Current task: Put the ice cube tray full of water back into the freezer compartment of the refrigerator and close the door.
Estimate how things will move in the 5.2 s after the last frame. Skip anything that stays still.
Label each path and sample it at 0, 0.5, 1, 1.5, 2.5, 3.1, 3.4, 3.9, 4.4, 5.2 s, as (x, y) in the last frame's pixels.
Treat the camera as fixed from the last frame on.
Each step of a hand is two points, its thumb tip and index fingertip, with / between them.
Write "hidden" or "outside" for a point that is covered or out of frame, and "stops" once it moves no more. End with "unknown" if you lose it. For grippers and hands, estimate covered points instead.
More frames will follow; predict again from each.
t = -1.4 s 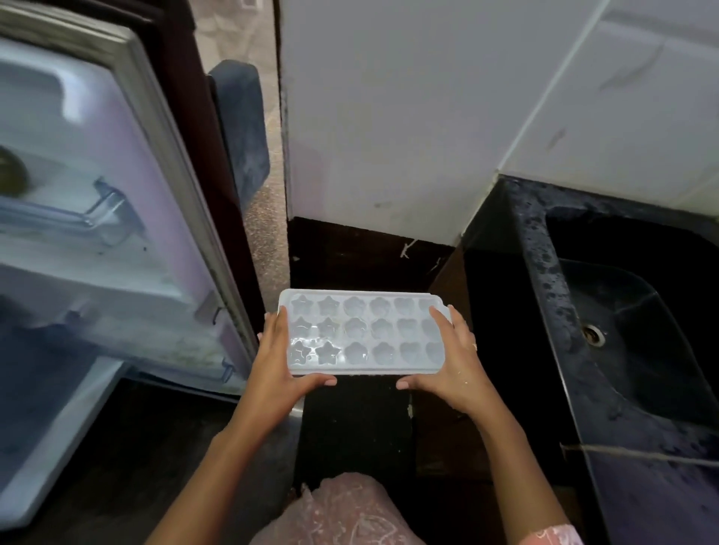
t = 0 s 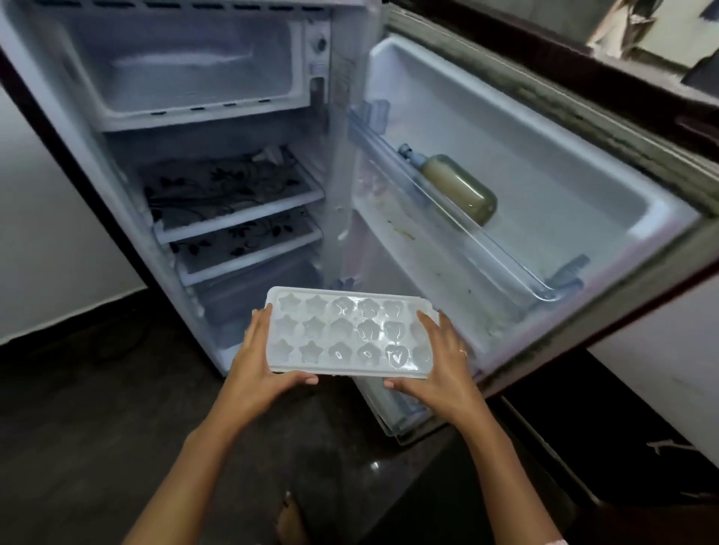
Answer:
white ice cube tray: (351, 333) (283, 267) (246, 192) (220, 128) (199, 84) (196, 83) (193, 81) (185, 79) stops
left hand: (325, 380)/(276, 294) (258, 301)/(214, 237) (226, 216)/(174, 172) (207, 152)/(156, 106) (175, 92)/(133, 64) (175, 100)/(142, 74) (168, 74)/(108, 57) (183, 130)/(150, 103) (200, 166)/(167, 135) (320, 188)/(291, 159)
right hand: (380, 380)/(418, 306) (312, 301)/(342, 232) (271, 206)/(290, 150) (248, 145)/(253, 91) (232, 92)/(245, 49) (229, 91)/(239, 48) (219, 84)/(236, 50) (220, 125)/(228, 109) (236, 163)/(247, 147) (335, 178)/(342, 155)

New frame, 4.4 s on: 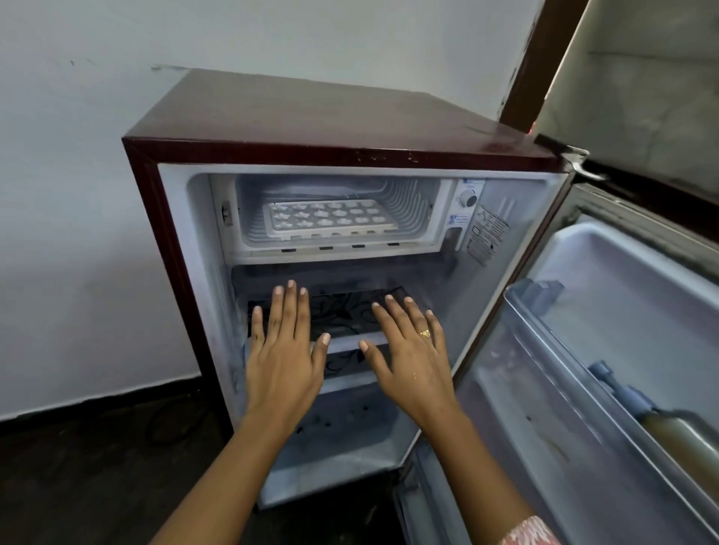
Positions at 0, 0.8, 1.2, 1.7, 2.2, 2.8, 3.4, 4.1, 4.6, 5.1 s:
maroon refrigerator door: (601, 388) (601, 388) (601, 388) (601, 388) outside outside (544, 543) (411, 442) (405, 381) (400, 339)
left hand: (322, 331)/(296, 291) (486, 427)/(444, 364) (705, 520)/(605, 416) outside outside outside/(643, 503) outside/(479, 516) outside/(213, 465) (183, 512)/(84, 419) (189, 359)/(149, 291)
right hand: (365, 339)/(377, 311) (523, 435)/(527, 384) outside unknown

